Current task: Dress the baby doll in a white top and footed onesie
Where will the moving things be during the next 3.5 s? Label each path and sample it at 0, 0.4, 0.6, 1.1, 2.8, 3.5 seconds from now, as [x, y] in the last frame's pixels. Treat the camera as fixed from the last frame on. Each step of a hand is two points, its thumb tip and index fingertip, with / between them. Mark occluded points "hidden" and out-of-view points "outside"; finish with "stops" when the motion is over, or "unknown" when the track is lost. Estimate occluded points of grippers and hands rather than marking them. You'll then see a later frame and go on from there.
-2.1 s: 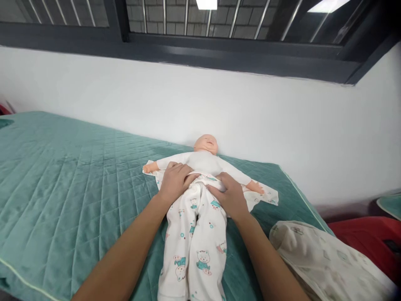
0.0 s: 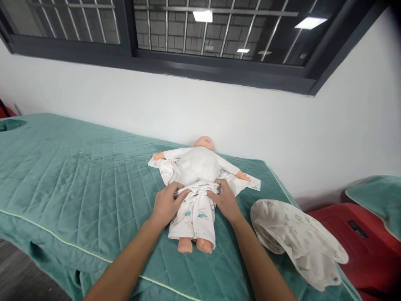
baby pants with teal animal print: [195, 212] [192, 216] [192, 215] [192, 221] outside hidden
left hand: [187, 188]/[182, 190] [187, 191]/[183, 186] [187, 193]/[182, 190] [187, 213]/[183, 197] unknown
right hand: [207, 189]/[213, 184] [206, 204]/[213, 213] [206, 209]/[211, 214] [204, 218]/[210, 226] outside unknown

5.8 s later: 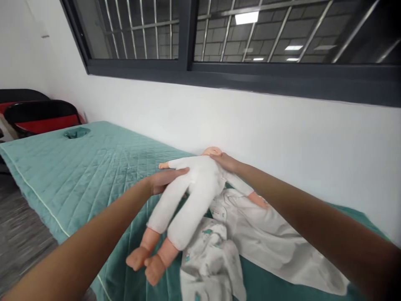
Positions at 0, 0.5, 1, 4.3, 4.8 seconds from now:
baby doll: [195, 182] [168, 173] [163, 177] stops
baby pants with teal animal print: [210, 261] [210, 261] [210, 274] hidden hidden
left hand: [189, 168]/[194, 184] [157, 165]/[158, 176] [185, 238]/[206, 223] unknown

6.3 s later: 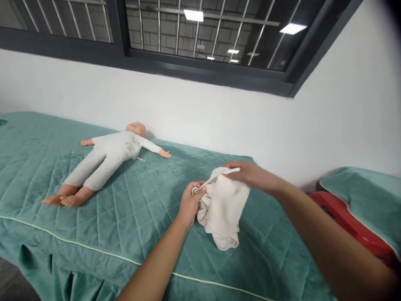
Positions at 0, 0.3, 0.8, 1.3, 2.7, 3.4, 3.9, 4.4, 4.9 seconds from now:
cream-white long-sleeved baby top: [222, 205] [223, 215] [223, 216] [224, 211] [193, 175] [195, 196] [194, 198] [199, 186] [196, 186]
cream-white footed onesie: hidden hidden [215, 200] hidden [290, 222] stops
left hand: [205, 186]/[203, 190] [208, 187]/[205, 189] [205, 189]/[205, 185] [200, 185]/[198, 180] [150, 146]/[158, 140] unknown
right hand: [227, 172]/[223, 174] [229, 189]/[224, 179] [223, 207]/[226, 207] unknown

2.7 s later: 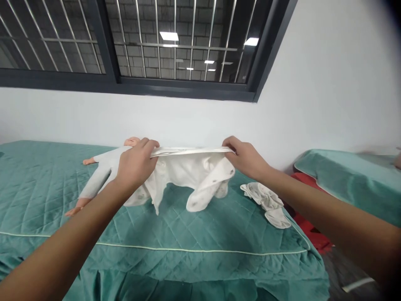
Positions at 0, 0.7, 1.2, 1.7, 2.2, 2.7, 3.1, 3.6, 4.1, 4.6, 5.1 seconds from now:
cream-white long-sleeved baby top: [188, 171] [193, 191] [193, 192] [195, 181] stops
right hand: [228, 152]/[223, 151] [224, 173]/[221, 166] [202, 176]/[207, 172] [205, 169]/[211, 164] [202, 170]/[207, 165] [202, 169]/[205, 163] [204, 172]/[205, 166] [230, 170]/[224, 165] unknown

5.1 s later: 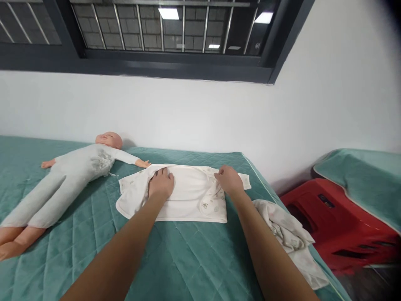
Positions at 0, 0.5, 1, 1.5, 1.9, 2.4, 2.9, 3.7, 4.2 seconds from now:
cream-white long-sleeved baby top: [185, 194] [185, 194] [181, 194] [181, 192] [186, 192] [178, 189] [172, 189] stops
left hand: [172, 173]/[168, 168] [191, 182]/[190, 178] [216, 197]/[217, 196] [225, 213]/[235, 209] [166, 187]/[172, 182] [126, 186]/[129, 180] [116, 179]/[121, 171] [107, 191]/[116, 185] [107, 191]/[115, 185]
right hand: [218, 174]/[220, 175] [215, 169]/[216, 173] [217, 168]/[216, 174] [219, 173]/[219, 170] [204, 184]/[205, 174] [181, 207]/[184, 193] [164, 193]/[169, 181] [188, 217]/[192, 220] [156, 218]/[158, 219]

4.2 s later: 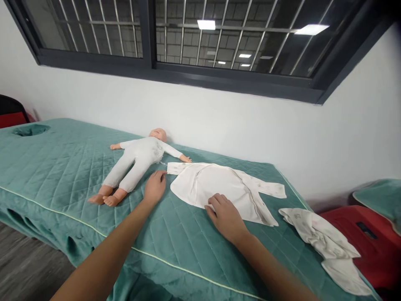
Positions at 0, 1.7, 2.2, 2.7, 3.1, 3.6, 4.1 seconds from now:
baby doll: [141, 155] [146, 150] [211, 167] [231, 180] [229, 184] [238, 185] [241, 185]
cream-white long-sleeved baby top: [213, 187] [213, 187] [213, 187] [213, 187] [203, 194] [208, 195] [210, 193]
left hand: [164, 176]/[168, 173] [137, 143]/[142, 155] [205, 161]/[207, 164] [221, 176]/[220, 183] [199, 173]/[195, 171] [190, 168]/[191, 171] [191, 168]/[191, 168]

